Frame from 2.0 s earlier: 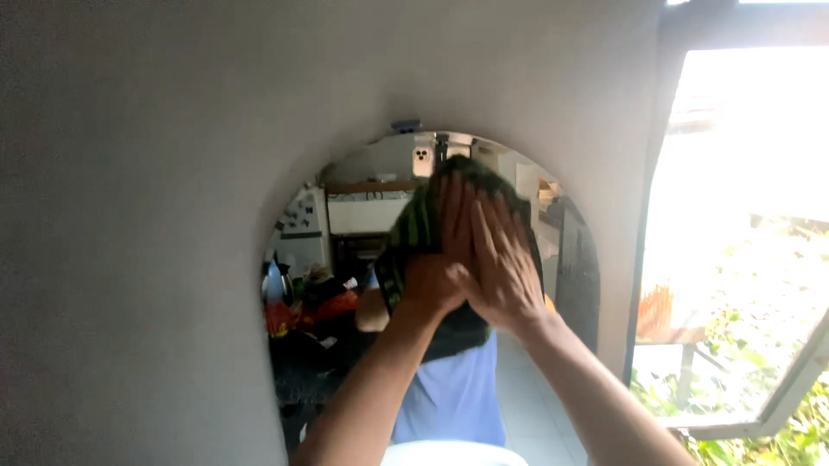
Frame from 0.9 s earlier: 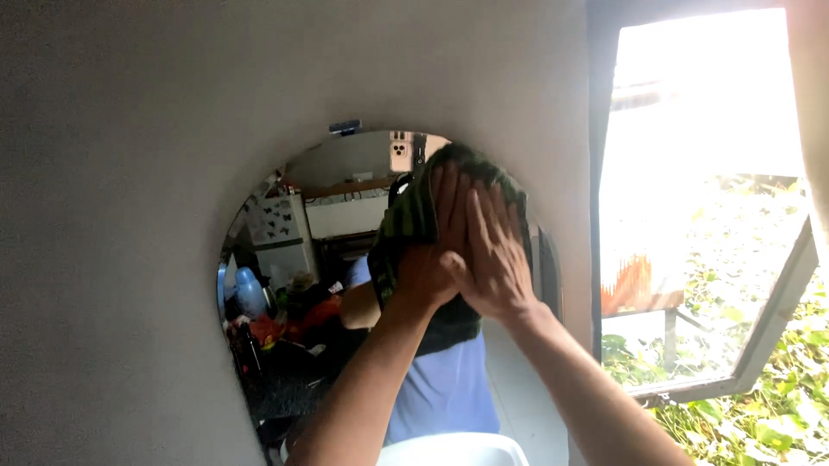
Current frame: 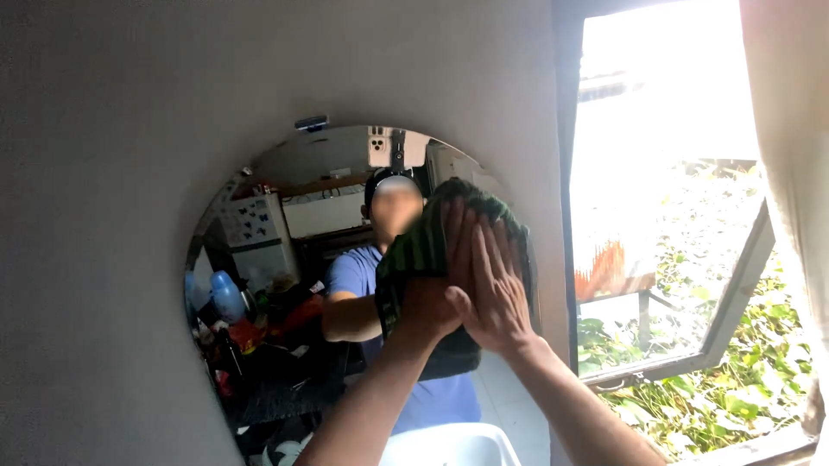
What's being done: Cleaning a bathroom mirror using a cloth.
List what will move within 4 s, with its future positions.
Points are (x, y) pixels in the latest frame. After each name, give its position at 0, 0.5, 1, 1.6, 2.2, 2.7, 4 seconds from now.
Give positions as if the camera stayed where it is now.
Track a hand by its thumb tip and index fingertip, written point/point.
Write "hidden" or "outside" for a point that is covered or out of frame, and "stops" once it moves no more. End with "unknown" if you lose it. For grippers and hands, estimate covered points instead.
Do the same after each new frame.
dark green striped cloth: (453, 272) (451, 260) (464, 266) (467, 234) (478, 282) (478, 299) (479, 333)
left hand: (475, 256)/(468, 207) (481, 244)/(471, 197) (494, 262)/(486, 213) (501, 228)/(494, 173) (510, 282)/(506, 230) (512, 305)/(510, 252) (502, 336)/(498, 290)
right hand: (449, 282)/(482, 222) (454, 272)/(486, 210) (467, 288)/(501, 225) (472, 256)/(507, 195) (482, 311)/(518, 246) (483, 331)/(519, 267) (482, 372)/(512, 307)

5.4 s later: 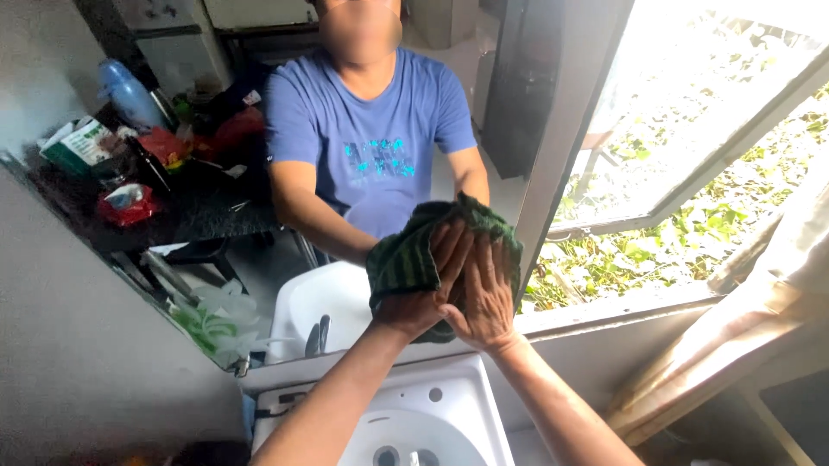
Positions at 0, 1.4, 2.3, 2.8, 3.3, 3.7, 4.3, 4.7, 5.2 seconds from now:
dark green striped cloth: (443, 264) (441, 265) (426, 285) (440, 294) (448, 268) (440, 259) (413, 293) (431, 291) (427, 270)
left hand: (458, 278)/(469, 233) (438, 302)/(444, 264) (441, 318)/(449, 288) (455, 311)/(459, 274) (461, 294)/(470, 265) (462, 291)/(468, 258) (442, 317)/(448, 285) (449, 313)/(455, 278) (433, 289)/(429, 255)
right hand: (438, 305)/(475, 242) (445, 290)/(450, 252) (444, 327)/(446, 291) (439, 339)/(448, 303) (445, 318)/(457, 282) (448, 298)/(458, 259) (443, 330)/(440, 294) (434, 332)/(441, 297) (395, 322)/(400, 281)

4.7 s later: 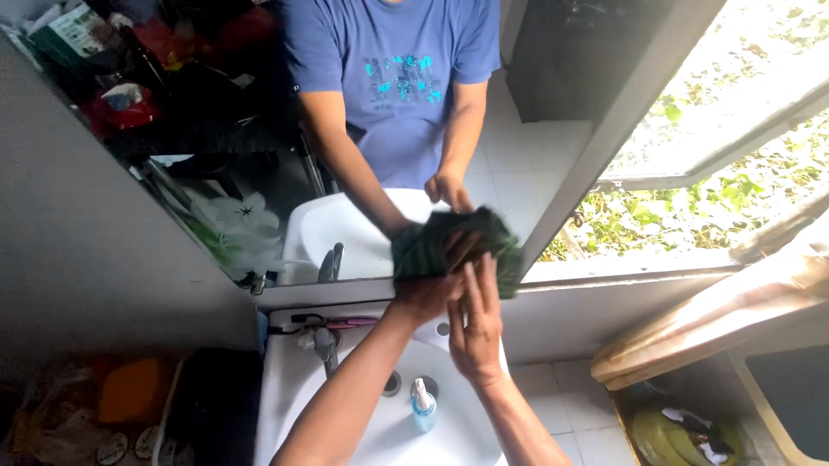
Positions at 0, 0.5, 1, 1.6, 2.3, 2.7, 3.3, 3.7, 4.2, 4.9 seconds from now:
dark green striped cloth: (456, 254) (458, 232) (383, 254) (376, 253) (372, 239) (379, 258) (360, 269) (338, 268) (351, 257) (412, 252)
left hand: (470, 278)/(482, 243) (458, 251)/(460, 216) (406, 292)/(401, 257) (401, 286)/(389, 251) (400, 281)/(380, 238) (375, 297)/(379, 276) (351, 296)/(336, 271) (314, 294)/(301, 267) (333, 288)/(328, 254) (375, 280)/(381, 260)
right hand: (456, 297)/(470, 263) (419, 283)/(431, 241) (377, 323)/(388, 277) (382, 317)/(380, 272) (382, 294)/(383, 250) (381, 304)/(384, 264) (344, 314)/(336, 275) (317, 322)/(302, 282) (347, 296)/(340, 258) (394, 291)/(395, 254)

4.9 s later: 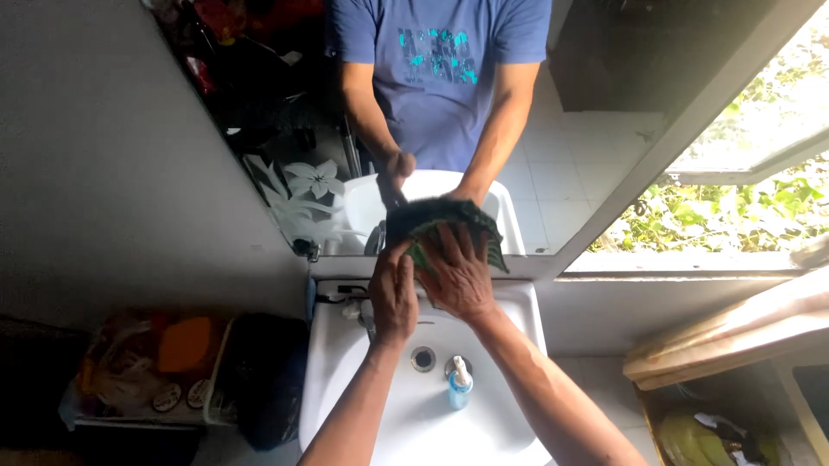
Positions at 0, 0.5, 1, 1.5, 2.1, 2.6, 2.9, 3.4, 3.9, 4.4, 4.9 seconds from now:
dark green striped cloth: (443, 236) (476, 224) (482, 244) (479, 249) (500, 243) (497, 236) (481, 212) (454, 236) (434, 247) (418, 237) (416, 232)
left hand: (408, 258)/(413, 240) (418, 259)/(414, 242) (435, 270)/(405, 236) (435, 279)/(415, 241) (437, 279)/(417, 239) (438, 276)/(418, 236) (434, 273)/(414, 236) (424, 280)/(401, 245) (409, 285)/(377, 250) (394, 281)/(360, 245) (394, 282)/(362, 246)
right hand: (422, 272)/(426, 236) (451, 257)/(464, 216) (459, 274)/(470, 234) (456, 272)/(474, 236) (475, 258)/(517, 223) (469, 257)/(499, 222) (452, 242)/(460, 204) (431, 264)/(419, 237) (412, 279)/(395, 252) (390, 273)/(370, 243) (387, 260)/(367, 236)

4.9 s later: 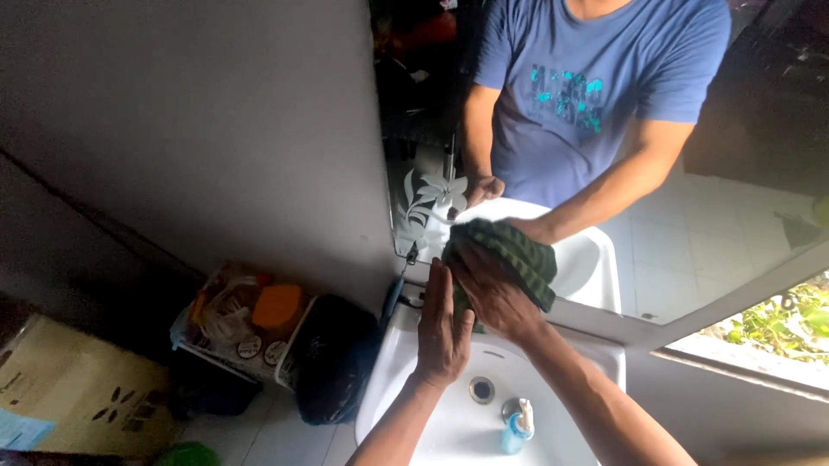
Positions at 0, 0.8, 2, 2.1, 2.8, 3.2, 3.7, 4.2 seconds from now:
dark green striped cloth: (500, 265) (505, 266) (533, 284) (537, 275) (566, 264) (553, 291) (584, 276) (595, 275)
left hand: (469, 312)/(443, 267) (463, 305)/(438, 262) (497, 317)/(476, 266) (504, 319)/(484, 265) (530, 329)/(513, 275) (532, 335)/(517, 285) (580, 332)/(569, 278) (598, 342)/(585, 283)
right hand: (464, 286)/(449, 257) (476, 294)/(457, 260) (501, 305)/(491, 276) (506, 295)/(495, 266) (535, 290)/(524, 256) (522, 315)/(514, 283) (543, 305)/(555, 266) (548, 303)/(561, 268)

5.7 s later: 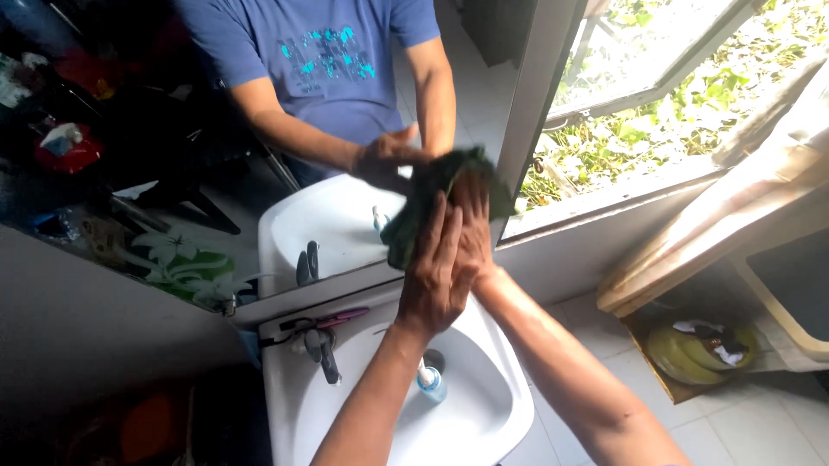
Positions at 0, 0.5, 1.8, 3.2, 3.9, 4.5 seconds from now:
dark green striped cloth: (447, 207) (443, 217) (411, 243) (317, 243) (297, 256) (262, 268)
left hand: (474, 263)/(457, 210) (475, 268)/(456, 216) (415, 297)/(386, 254) (330, 287)/(278, 246) (299, 307)/(245, 266) (257, 313)/(201, 278)
right hand: (429, 225)/(441, 186) (434, 233)/(447, 195) (400, 281)/(385, 252) (314, 288)/(286, 245) (281, 307)/(243, 263) (257, 317)/(208, 279)

